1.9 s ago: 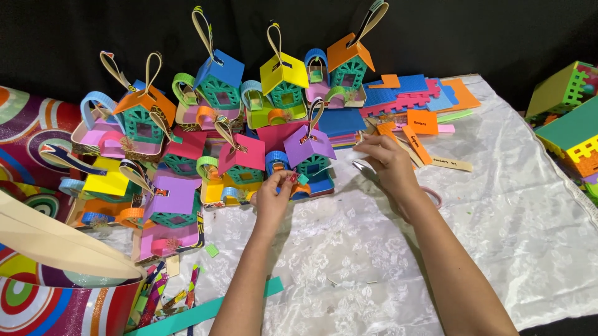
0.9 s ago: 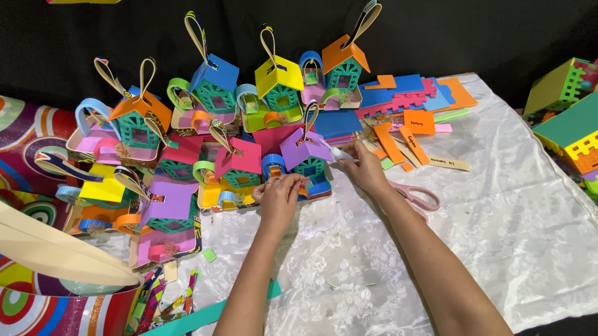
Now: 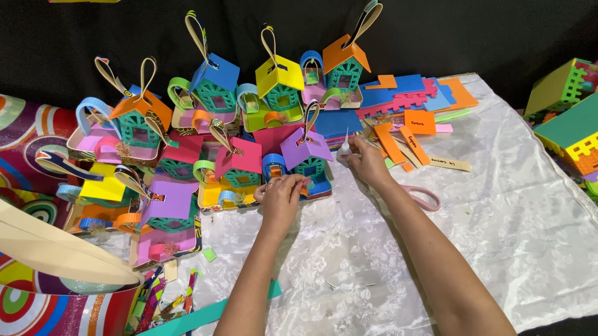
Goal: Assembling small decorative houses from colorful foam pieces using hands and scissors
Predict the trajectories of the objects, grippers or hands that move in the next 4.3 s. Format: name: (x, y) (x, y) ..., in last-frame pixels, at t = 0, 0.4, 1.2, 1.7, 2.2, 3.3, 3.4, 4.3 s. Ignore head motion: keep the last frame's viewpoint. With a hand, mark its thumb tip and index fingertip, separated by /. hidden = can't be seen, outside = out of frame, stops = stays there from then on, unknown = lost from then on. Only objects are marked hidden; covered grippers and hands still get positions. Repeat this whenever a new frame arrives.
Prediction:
left hand: (300, 185)/(305, 179) (299, 185)/(305, 179) (303, 188)/(308, 183) (305, 189)/(310, 185) (304, 201)/(308, 177) (304, 197)/(309, 171) (305, 197)/(309, 171) (303, 197)/(304, 192)
right hand: (346, 159)/(346, 145) (344, 156)/(345, 141) (320, 187)/(318, 181) (321, 190)/(319, 183) (322, 192)/(318, 184) (318, 193)/(316, 186) (318, 193)/(315, 186) (315, 197)/(315, 187)

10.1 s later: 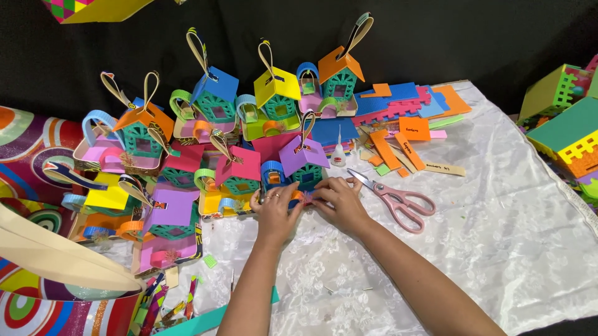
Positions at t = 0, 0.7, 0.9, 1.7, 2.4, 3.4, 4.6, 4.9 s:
left hand: (299, 205)/(299, 182) (299, 205)/(297, 182) (300, 205)/(297, 181) (291, 204)/(291, 185) (291, 205)/(290, 185) (291, 206)/(287, 181) (286, 198)/(283, 186) (265, 194)/(268, 183)

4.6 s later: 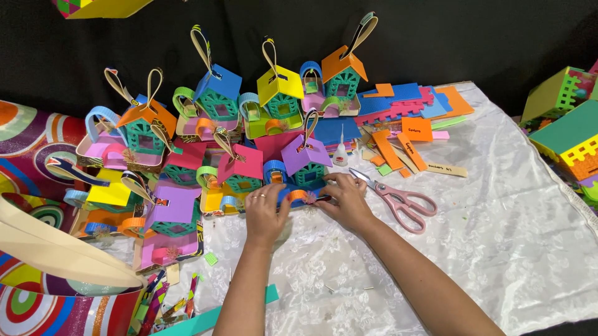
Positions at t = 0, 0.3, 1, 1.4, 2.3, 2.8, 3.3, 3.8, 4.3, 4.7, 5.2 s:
left hand: (288, 198)/(286, 185) (268, 193)/(270, 182) (281, 195)/(277, 183) (256, 190)/(252, 183) (219, 179)/(214, 171) (253, 220)/(247, 206) (243, 211)/(241, 204) (216, 195)/(217, 187) (222, 196)/(216, 183) (287, 209)/(280, 199) (287, 204)/(279, 200)

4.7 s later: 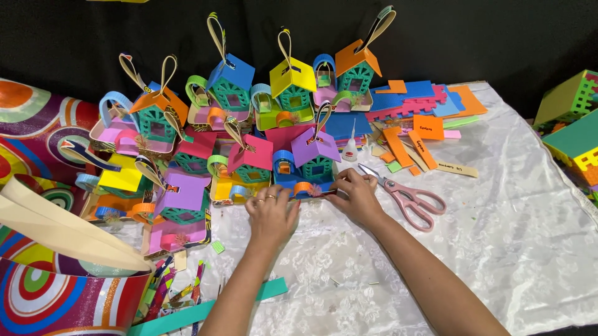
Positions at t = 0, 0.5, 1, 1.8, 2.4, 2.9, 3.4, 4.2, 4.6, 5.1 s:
purple-roofed foam house on blue tray: (312, 162) (312, 162) (312, 162) (312, 162) (312, 162) (312, 162) (312, 162) (312, 162) (310, 164) (300, 167)
left hand: (295, 203)/(289, 193) (295, 198)/(288, 194) (295, 199)/(288, 192) (305, 200)/(291, 186) (303, 200)/(290, 185) (232, 190)/(227, 179) (224, 181)/(217, 162) (249, 206)/(245, 191) (259, 196)/(261, 200) (278, 194)/(279, 200)
right hand: (329, 197)/(331, 190) (326, 198)/(330, 190) (326, 198)/(330, 191) (325, 198)/(329, 190) (326, 197)/(329, 190) (325, 197)/(329, 190) (324, 197)/(330, 190) (329, 197)/(332, 192) (329, 197)/(333, 192) (316, 202)/(320, 197)

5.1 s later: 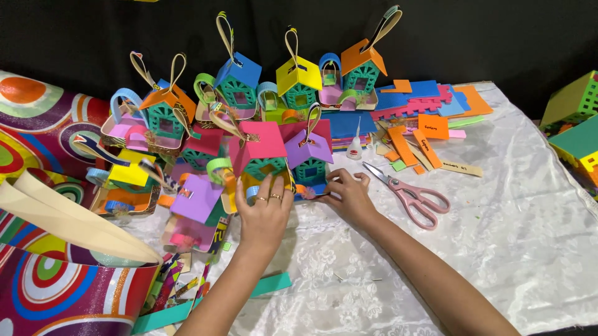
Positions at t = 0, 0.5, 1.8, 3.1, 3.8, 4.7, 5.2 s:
purple-roofed foam house on blue tray: (306, 164) (302, 163) (279, 169) (256, 167) stops
pink-roofed foam house on yellow tray: (254, 166) (265, 170) (342, 141) (344, 152) (322, 167) (324, 191) (324, 189)
purple-roofed foam house on pink tray: (195, 214) (205, 211) (193, 203) (186, 203) stops
left hand: (284, 189)/(285, 195) (293, 191)/(295, 198) (237, 204)/(240, 203) (227, 201)/(227, 202) (242, 206)/(240, 199) (290, 203)/(290, 178) (290, 197)/(293, 179)
right hand: (321, 199)/(325, 194) (314, 186)/(307, 176) (383, 155)/(379, 147) (373, 171)/(373, 162) (340, 192)/(346, 176) (359, 209)/(352, 200) (315, 216)/(301, 204)

